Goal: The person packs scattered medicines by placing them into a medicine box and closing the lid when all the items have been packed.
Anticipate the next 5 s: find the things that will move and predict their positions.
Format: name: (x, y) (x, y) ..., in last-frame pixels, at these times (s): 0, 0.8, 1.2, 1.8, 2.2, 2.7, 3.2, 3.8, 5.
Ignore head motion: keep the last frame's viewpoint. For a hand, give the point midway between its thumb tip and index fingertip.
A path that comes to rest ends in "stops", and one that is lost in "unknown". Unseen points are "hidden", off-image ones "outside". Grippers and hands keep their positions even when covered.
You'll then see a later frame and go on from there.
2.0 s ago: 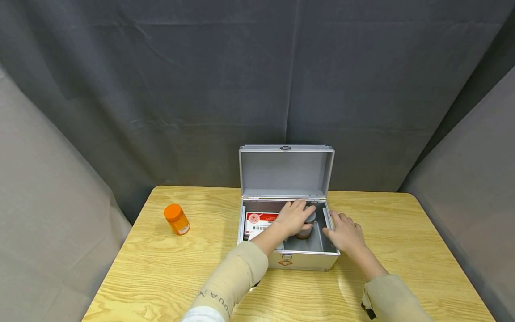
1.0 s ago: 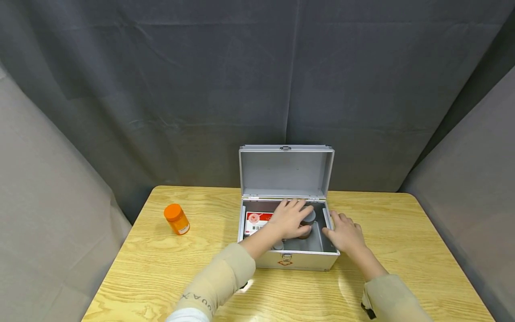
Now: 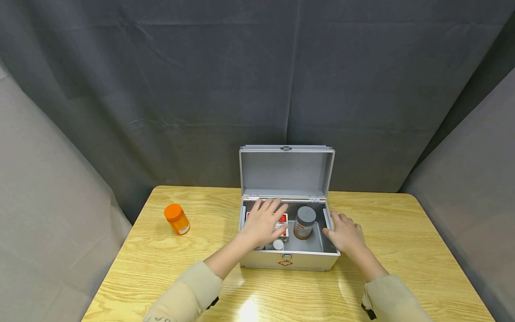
orange medicine bottle: (177, 219) (177, 219) (177, 219) (177, 219) (177, 219) (179, 218) (178, 218) (179, 217) (195, 212)
left hand: (294, 214) (251, 199) (230, 196) (202, 200) (191, 205) (188, 206) (188, 206) (188, 206) (204, 200)

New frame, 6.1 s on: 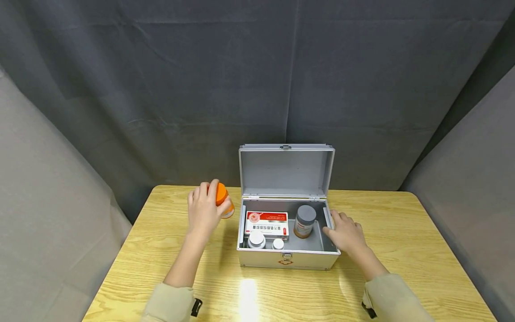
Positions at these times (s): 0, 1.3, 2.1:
orange medicine bottle: (223, 200) (272, 213) (295, 225)
left hand: (231, 189) (284, 204) (307, 217)

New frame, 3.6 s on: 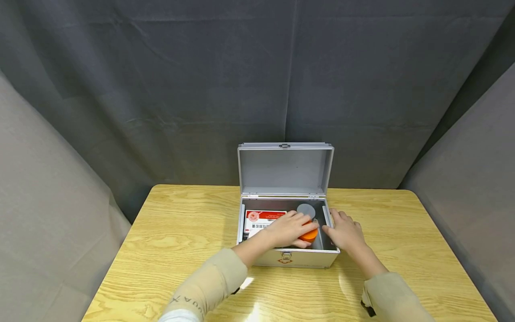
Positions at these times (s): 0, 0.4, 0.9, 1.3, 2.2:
left hand: (320, 233) (320, 236) (320, 237) (320, 237) (312, 220)

